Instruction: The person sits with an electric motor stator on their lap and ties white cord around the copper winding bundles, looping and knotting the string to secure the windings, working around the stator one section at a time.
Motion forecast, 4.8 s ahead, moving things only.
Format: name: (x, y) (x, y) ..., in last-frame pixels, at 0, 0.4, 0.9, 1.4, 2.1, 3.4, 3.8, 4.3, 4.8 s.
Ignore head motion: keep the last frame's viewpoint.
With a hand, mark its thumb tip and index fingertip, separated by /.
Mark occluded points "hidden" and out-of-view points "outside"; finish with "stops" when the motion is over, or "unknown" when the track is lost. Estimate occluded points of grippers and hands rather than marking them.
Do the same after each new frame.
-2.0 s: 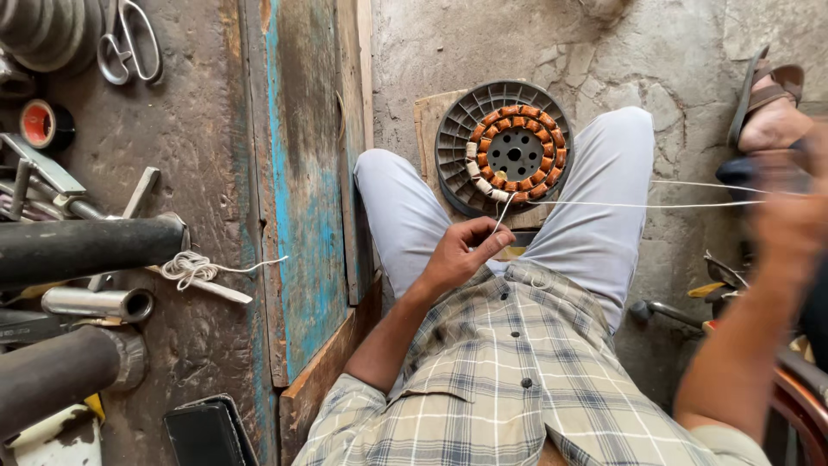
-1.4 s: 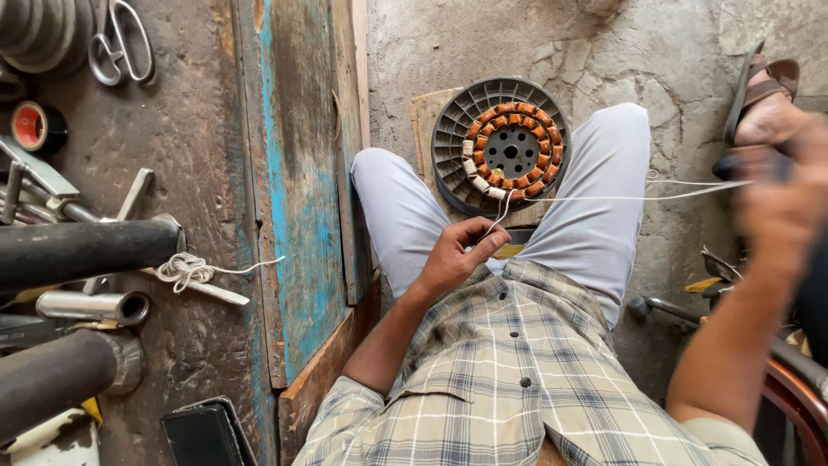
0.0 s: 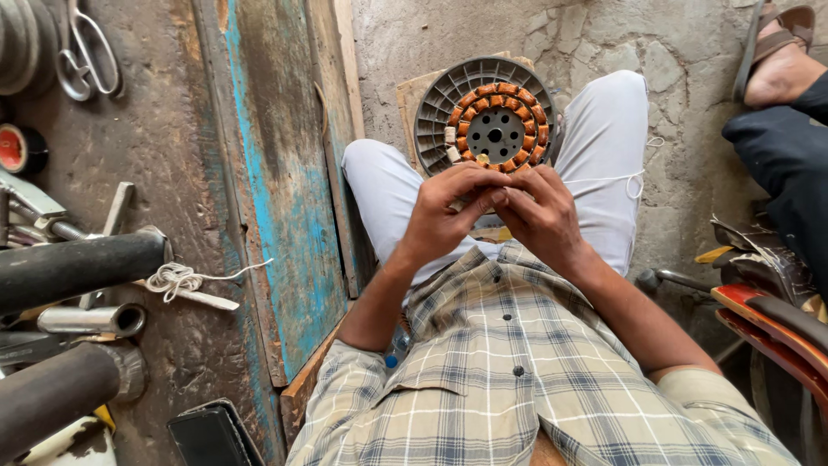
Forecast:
long white binding cord: (589, 180) (541, 181) (539, 183) (533, 181) (503, 234) (546, 230) (555, 218) (550, 249) (494, 219)
left hand: (495, 190)/(500, 174) (479, 186)/(482, 168) (496, 191)/(491, 172) (497, 199)/(497, 183) (494, 188)/(496, 173) (501, 195)/(501, 178) (510, 212)/(508, 194) (499, 250)/(492, 243) (436, 211)/(436, 202)
right hand: (492, 198)/(500, 188) (503, 174)/(511, 165) (501, 175)/(509, 168) (502, 173)/(512, 167) (541, 309)/(530, 297) (498, 249)/(495, 263) (475, 272)/(479, 263) (598, 252)/(597, 250) (544, 227)/(547, 215)

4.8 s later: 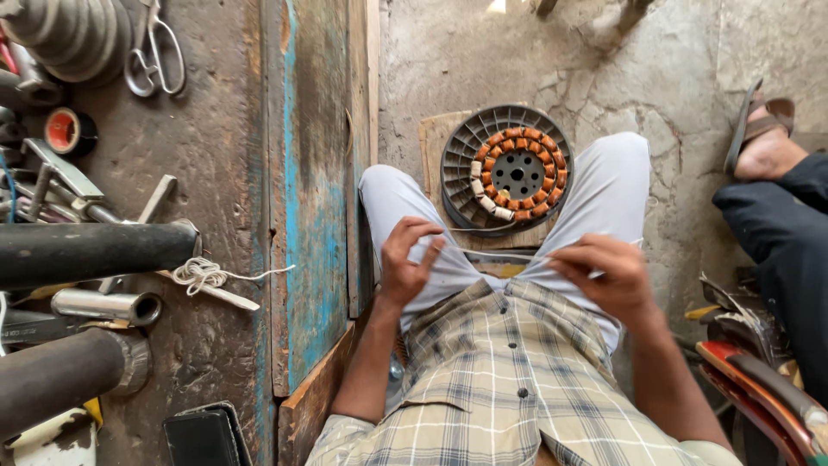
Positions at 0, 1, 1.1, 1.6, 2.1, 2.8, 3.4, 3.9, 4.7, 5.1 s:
long white binding cord: (498, 255) (491, 228) (483, 211) (474, 220) (481, 230) (427, 210) (425, 208) (421, 207) (409, 215) (413, 214)
left hand: (444, 241)/(444, 233) (406, 224)/(418, 231) (375, 206)/(376, 200) (379, 220)/(389, 223) (419, 230)/(428, 236) (351, 198)/(349, 196) (384, 208)/(375, 195) (363, 202)/(361, 197) (483, 256)/(475, 208) (357, 194)/(356, 185)
right hand: (546, 268)/(550, 257) (562, 244)/(567, 235) (587, 225)/(592, 218) (563, 231)/(568, 222) (550, 237)/(556, 227) (579, 214)/(583, 207) (578, 218)/(583, 211) (591, 206)/(597, 198) (521, 249)/(521, 239) (579, 211)/(584, 203)

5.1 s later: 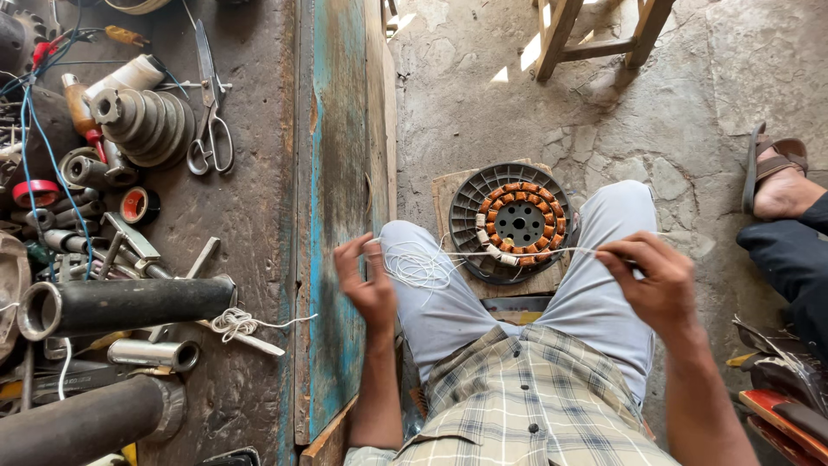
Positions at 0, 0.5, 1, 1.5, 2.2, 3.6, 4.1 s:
left hand: (376, 248)/(375, 240) (481, 284)/(484, 278) (508, 300)/(511, 296) (524, 364)/(525, 358) (520, 303)/(522, 286) (522, 303)/(517, 295) (510, 298)/(512, 294)
right hand: (592, 257)/(596, 248) (560, 281)/(561, 270) (553, 293)/(551, 279) (590, 255)/(589, 243) (549, 304)/(545, 283) (538, 288)/(542, 279) (557, 278)/(563, 269)

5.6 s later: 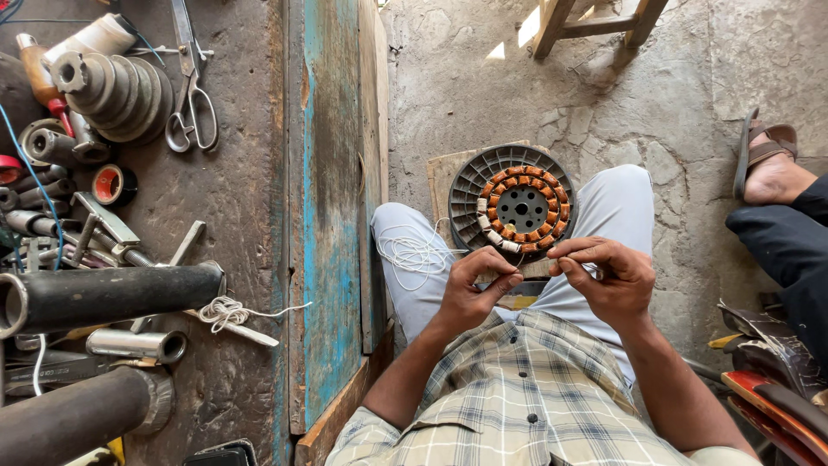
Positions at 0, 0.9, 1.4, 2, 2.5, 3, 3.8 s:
long white binding cord: (414, 252) (417, 254) (417, 254) (417, 255) (418, 256) (419, 253) (433, 255)
left hand: (518, 280)/(512, 273) (504, 267)/(500, 262) (505, 267)/(503, 263) (511, 268)/(508, 263) (535, 275)/(535, 260) (528, 267)/(534, 259) (505, 300)/(517, 297)
right hand: (565, 261)/(571, 259) (562, 249)/(575, 252) (567, 245)/(580, 251) (573, 230)/(581, 233) (536, 238)/(538, 231) (543, 225)/(551, 216) (568, 315)/(556, 292)

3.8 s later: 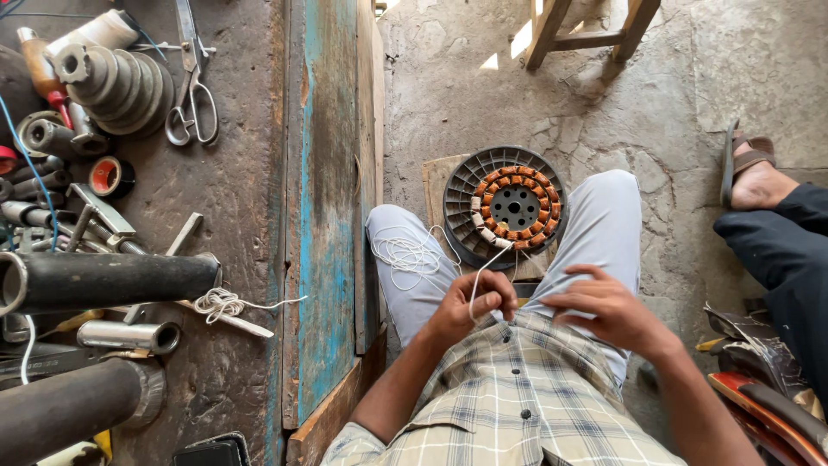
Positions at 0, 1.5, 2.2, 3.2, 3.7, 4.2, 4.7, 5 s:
long white binding cord: (427, 256) (542, 253) (565, 253) (582, 246) (541, 276) (582, 260) (585, 265) (549, 265)
left hand: (497, 302)/(509, 299) (499, 282)/(505, 287) (504, 283)/(508, 285) (495, 290)/(501, 294) (503, 290)/(508, 292) (498, 279)/(503, 285) (490, 280)/(496, 283) (473, 280)/(486, 286)

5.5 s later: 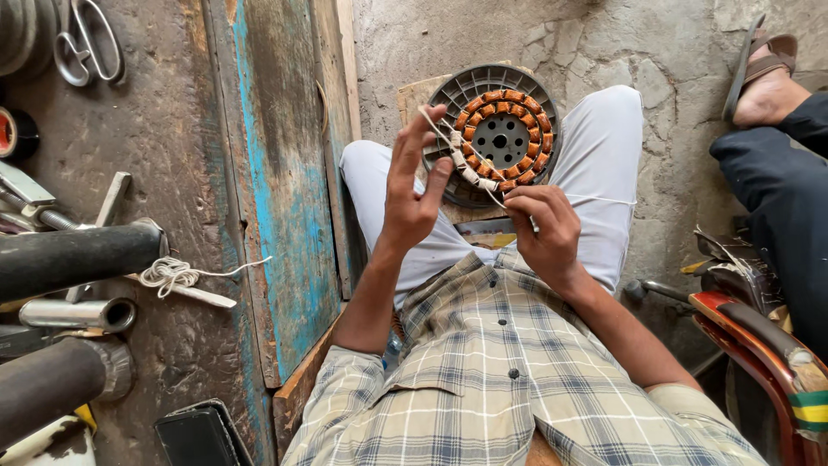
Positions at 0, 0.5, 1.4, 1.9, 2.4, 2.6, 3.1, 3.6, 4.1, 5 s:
long white binding cord: (505, 206) (494, 196) (495, 156) (494, 154) (496, 155) (498, 152) (624, 214) (515, 232) (534, 228) (526, 225)
left hand: (447, 166)/(432, 125) (486, 200)/(482, 175) (505, 203)/(494, 193) (511, 202)/(510, 189) (510, 201)/(509, 188) (511, 201)/(510, 188) (512, 199)/(510, 186) (508, 196)/(505, 182) (523, 197)/(513, 165) (517, 195)/(497, 154)
right hand: (506, 203)/(511, 202) (501, 221)/(506, 216) (511, 168)/(515, 157) (512, 163)/(516, 154) (507, 160)/(518, 135) (564, 162)/(586, 116) (698, 211)/(692, 215) (500, 260)/(502, 250) (538, 228)/(527, 248) (499, 254)/(496, 257)

